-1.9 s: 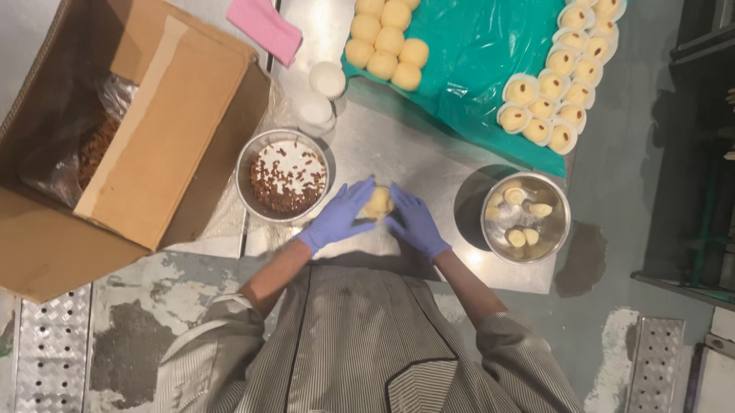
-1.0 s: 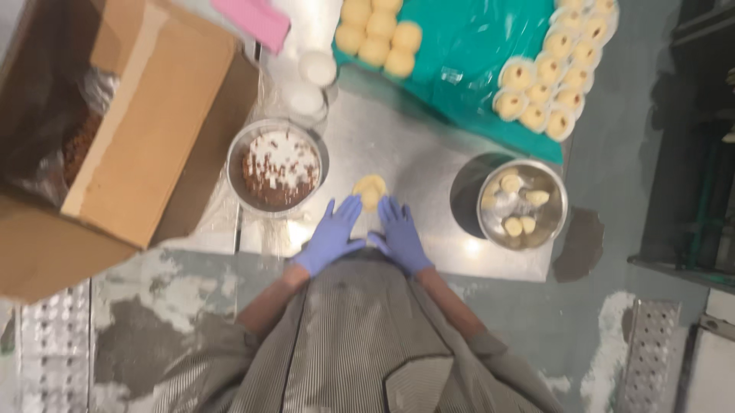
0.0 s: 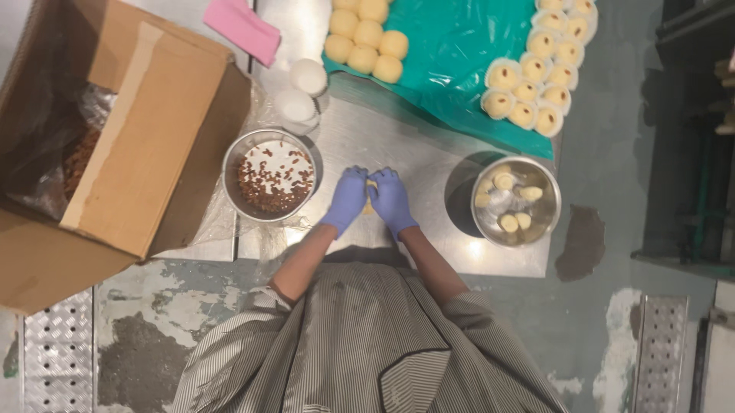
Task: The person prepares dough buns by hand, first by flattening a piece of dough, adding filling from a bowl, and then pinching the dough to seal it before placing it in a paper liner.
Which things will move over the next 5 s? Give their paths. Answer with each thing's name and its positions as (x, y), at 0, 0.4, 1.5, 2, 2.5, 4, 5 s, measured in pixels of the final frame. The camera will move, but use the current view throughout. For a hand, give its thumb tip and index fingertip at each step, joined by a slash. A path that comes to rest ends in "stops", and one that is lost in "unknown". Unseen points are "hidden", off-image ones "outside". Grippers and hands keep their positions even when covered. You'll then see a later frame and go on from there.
pale yellow dough piece: (369, 195) (368, 207) (378, 235) (385, 219) (369, 219) (351, 217) (233, 272)
cream-coloured filling piece: (509, 224) (509, 224) (504, 220) (457, 208) (374, 218) (350, 218) (231, 273)
left hand: (363, 185)/(365, 175) (364, 203)/(365, 199) (375, 224)/(381, 221) (380, 213)/(387, 204) (363, 211)/(375, 197) (352, 220)/(355, 191) (223, 275)/(225, 254)
right hand: (370, 187)/(369, 178) (370, 204)/(368, 199) (507, 225)/(515, 211) (450, 222)/(462, 202) (373, 232)/(374, 206) (358, 227)/(356, 216) (263, 189)/(251, 173)

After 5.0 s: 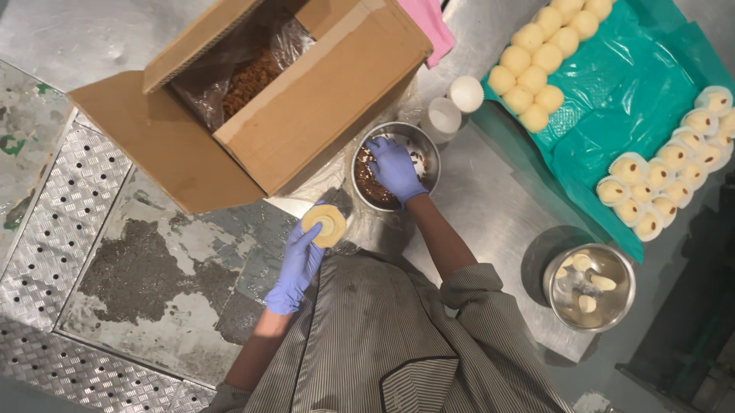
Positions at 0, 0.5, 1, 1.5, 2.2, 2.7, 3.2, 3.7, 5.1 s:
pale yellow dough piece: (324, 226) (331, 216) (376, 201) (399, 203) (403, 198) (410, 191) (412, 190) (415, 190) (405, 194)
cream-coloured filling piece: (325, 226) (332, 216) (379, 202) (399, 205) (402, 199) (408, 189) (410, 190) (416, 189) (407, 194)
pinch of raisins: hidden (380, 163) (389, 187) (397, 186) (410, 186) (423, 188) (415, 182) (423, 192) (416, 194)
left hand: (317, 225)/(321, 206) (325, 215)/(332, 196) (365, 192)/(379, 179) (399, 191)/(406, 182) (396, 182)/(407, 176) (395, 174)/(415, 171) (392, 174)/(416, 172) (398, 176)/(420, 173) (391, 189)/(405, 168)
right hand: (371, 163)/(368, 144) (377, 164)/(379, 161) (395, 195)/(395, 186) (413, 200)/(408, 188) (421, 200)/(418, 189) (428, 197)/(428, 182) (416, 200)/(415, 187) (435, 192)/(434, 184) (416, 206)/(425, 178)

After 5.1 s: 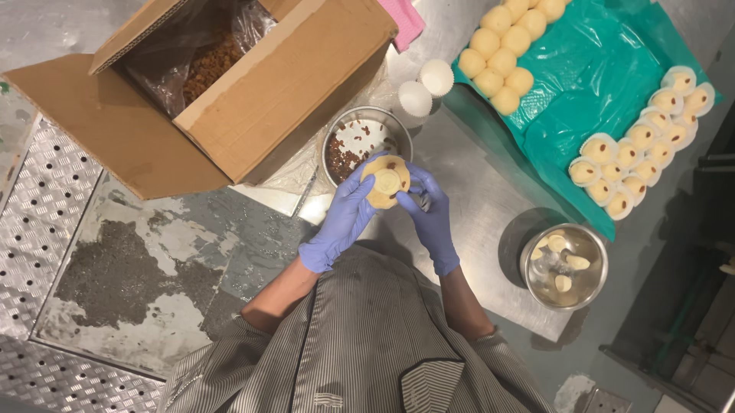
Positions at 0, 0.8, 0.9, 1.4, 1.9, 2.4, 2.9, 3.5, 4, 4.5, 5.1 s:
pale yellow dough piece: (386, 181) (429, 200) (437, 208) (456, 224) (468, 226) (466, 227) (466, 213) (475, 219) (478, 231) (473, 225) (472, 232)
cream-coloured filling piece: (387, 181) (429, 201) (437, 208) (458, 226) (468, 226) hidden hidden hidden hidden hidden hidden
pinch of raisins: (396, 181) (435, 202) (443, 209) (464, 225) (478, 223) (468, 211) (457, 200) (468, 206) hidden hidden hidden
left hand: (370, 176)/(385, 155) (425, 198)/(434, 180) (433, 204)/(442, 186) (463, 229)/(469, 204) (469, 224)/(481, 207) (476, 234)/(492, 227) (468, 205)/(480, 188) (479, 217)/(489, 195) (482, 228)/(499, 209) (483, 224)/(504, 213) (473, 233)/(509, 213)
right hand: (397, 194)/(405, 164) (415, 226)/(453, 197) (418, 230)/(452, 206) (441, 240)/(482, 216) (461, 248)/(491, 234) (464, 244)/(483, 228) (462, 239)/(488, 223) (469, 239)/(494, 229) (472, 243)/(507, 227) (465, 245)/(492, 230) (467, 242)/(486, 225)

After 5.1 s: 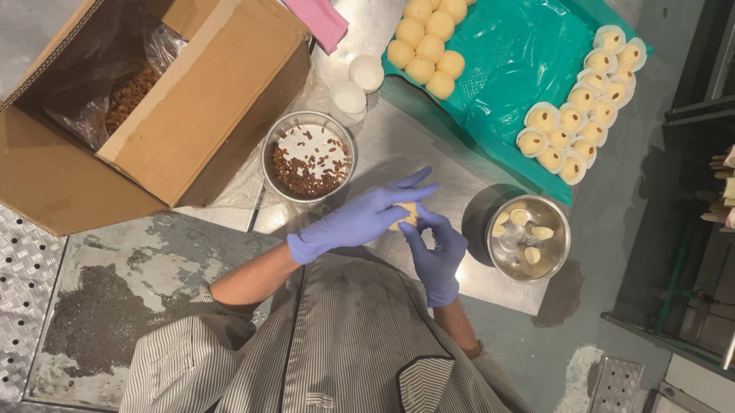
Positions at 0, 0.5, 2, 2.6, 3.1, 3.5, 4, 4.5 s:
left hand: (401, 215)/(433, 189) (393, 201)/(411, 182) (403, 218)/(412, 188) (405, 216)/(414, 182) (408, 229)/(425, 213) (404, 231)/(422, 216) (415, 228)/(438, 205) (387, 189)/(418, 202)
right hand: (402, 225)/(417, 205) (411, 226)/(427, 203) (407, 226)/(416, 213) (408, 225)/(423, 208) (404, 244)/(413, 227) (407, 247)/(410, 232) (406, 236)/(413, 224) (399, 231)/(410, 224)

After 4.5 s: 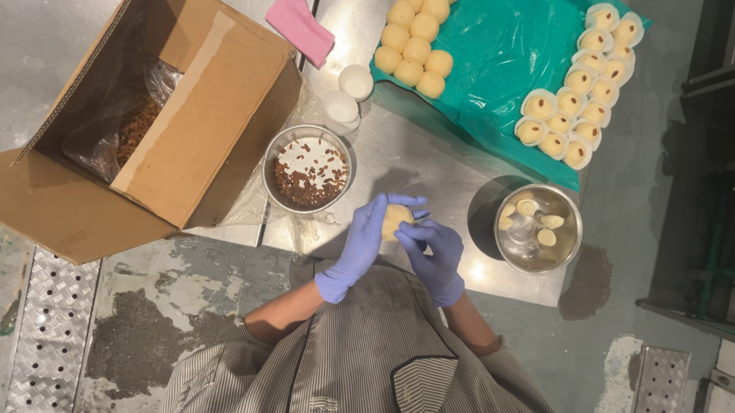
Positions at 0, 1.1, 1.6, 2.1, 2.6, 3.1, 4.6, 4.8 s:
pale yellow dough piece: (396, 221) hidden (353, 212) (355, 209) (357, 206) (360, 214) (305, 239) (299, 246)
left hand: (377, 194)/(410, 204) (357, 217)/(368, 188) (347, 197)/(365, 176) (359, 182)/(381, 170) (353, 173)/(396, 163) (357, 179)/(398, 176) (293, 206)/(329, 193) (284, 216)/(318, 200)
right hand: (395, 234)/(404, 226) (344, 239)/(341, 201) (353, 219)/(348, 188) (356, 213)/(346, 183) (374, 231)/(381, 205) (367, 225)/(368, 215) (350, 137)/(345, 117) (353, 125)/(352, 126)

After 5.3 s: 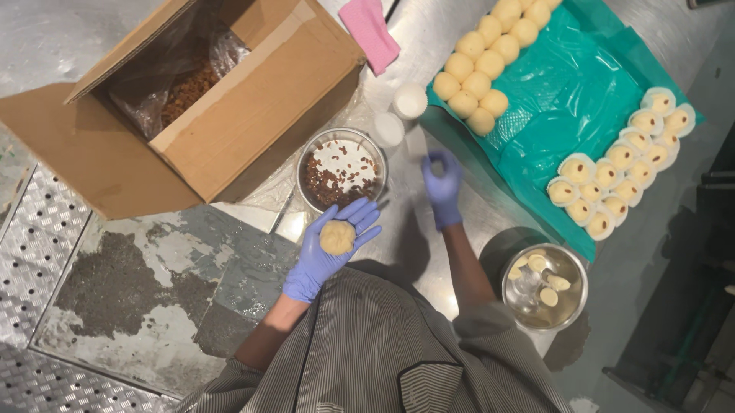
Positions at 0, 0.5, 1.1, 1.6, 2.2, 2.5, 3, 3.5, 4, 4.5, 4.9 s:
pale yellow dough piece: (336, 237) (363, 245) (389, 248) (414, 242) (422, 249) (429, 246) (442, 259) (434, 259) (427, 236) (403, 251) (393, 253)
white paper liner: (417, 142) (437, 210) (457, 231) (453, 226) (480, 217) stops
white paper liner: hidden hidden hidden hidden hidden hidden hidden hidden (428, 265) (400, 245) (395, 248)
left hand: (334, 207)/(366, 201) (364, 216)/(395, 215) (394, 218)/(423, 220) (424, 212)/(455, 221) (434, 216)/(468, 226) (441, 211)/(478, 221) (452, 253)/(470, 246) (440, 278)/(448, 236) (403, 201)/(435, 200) (384, 236)/(384, 226) (387, 239)/(388, 230)
right hand: (426, 160)/(429, 158) (440, 222)/(450, 209) (453, 232)/(460, 219) (439, 237)/(447, 218) (483, 235)/(493, 223) (480, 246)/(500, 238) (441, 271)/(453, 269) (438, 274)/(450, 269) (410, 263)/(441, 239) (402, 257)/(414, 234) (394, 257)/(409, 226)

